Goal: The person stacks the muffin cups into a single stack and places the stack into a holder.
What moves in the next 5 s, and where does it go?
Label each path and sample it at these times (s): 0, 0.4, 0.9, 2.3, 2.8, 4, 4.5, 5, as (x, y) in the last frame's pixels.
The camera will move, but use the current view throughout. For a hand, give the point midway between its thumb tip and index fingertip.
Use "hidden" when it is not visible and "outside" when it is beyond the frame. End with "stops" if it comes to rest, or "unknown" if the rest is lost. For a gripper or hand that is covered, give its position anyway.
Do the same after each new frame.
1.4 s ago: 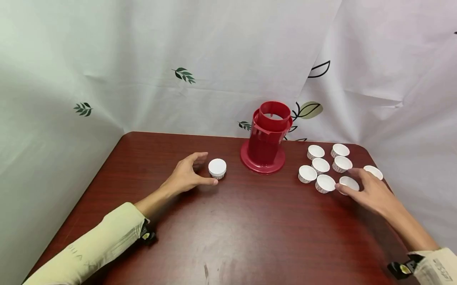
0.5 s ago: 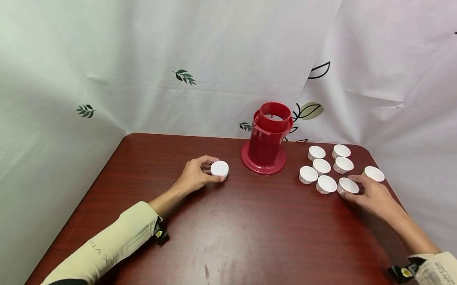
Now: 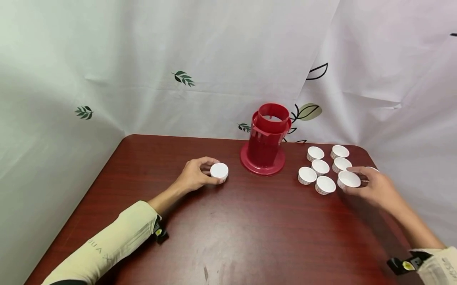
white paper muffin cup: (349, 180) (338, 171) (318, 166) (274, 173) (257, 171) (224, 164) (219, 168) (219, 170)
right hand: (345, 181) (333, 171) (313, 167) (270, 173) (252, 171) (217, 165) (214, 170) (214, 172)

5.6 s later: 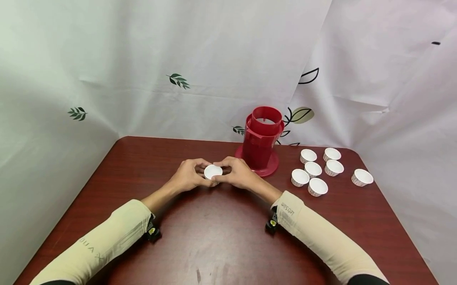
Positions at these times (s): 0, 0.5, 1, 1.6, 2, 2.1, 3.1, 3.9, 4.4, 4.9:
right hand: (208, 173) (208, 173) (212, 174) (223, 173) (232, 177) (237, 178) (278, 178) (308, 181) (315, 186) (315, 187)

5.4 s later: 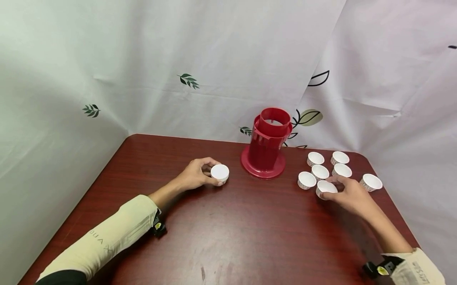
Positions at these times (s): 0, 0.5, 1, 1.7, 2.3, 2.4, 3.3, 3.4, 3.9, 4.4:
white paper muffin cup: (326, 189) (323, 185) (308, 178) (291, 177) (277, 178) (274, 178) (254, 173) (251, 173) (239, 167) (225, 162)
right hand: (324, 190) (318, 185) (303, 179) (285, 177) (271, 179) (268, 178) (247, 172) (245, 172) (232, 165) (218, 162)

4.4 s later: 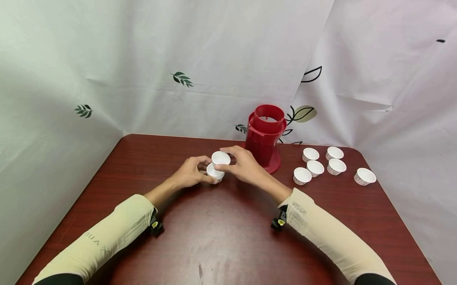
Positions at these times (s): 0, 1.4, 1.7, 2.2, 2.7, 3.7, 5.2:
white paper muffin cup: (221, 160) (215, 169) stops
right hand: (213, 160) (208, 169) (208, 169) (208, 170) (219, 166) (247, 176) (296, 177)

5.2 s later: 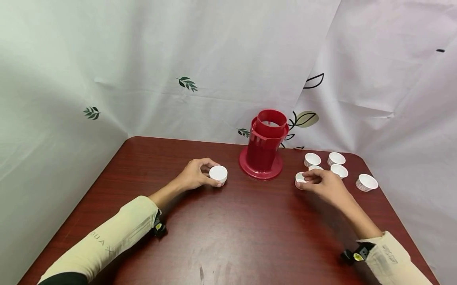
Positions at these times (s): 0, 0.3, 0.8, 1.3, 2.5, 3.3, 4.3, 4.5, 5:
white paper muffin cup: (302, 180) (303, 181) (303, 181) (294, 180) (259, 182) (242, 175) (220, 166) (220, 168) (218, 172)
right hand: (298, 181) (306, 184) (301, 180) (290, 181) (254, 182) (237, 175) (214, 166) (214, 168) (213, 173)

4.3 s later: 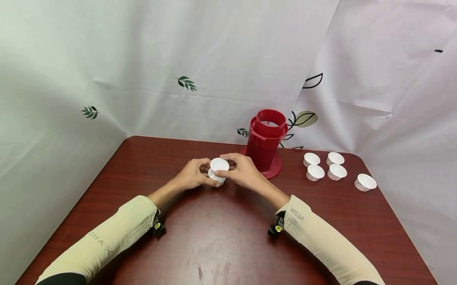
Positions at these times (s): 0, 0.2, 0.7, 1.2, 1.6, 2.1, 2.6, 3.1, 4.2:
right hand: (213, 166) (213, 168) (211, 173) (212, 173) (212, 174) (211, 174) (221, 174) (233, 180) (253, 177)

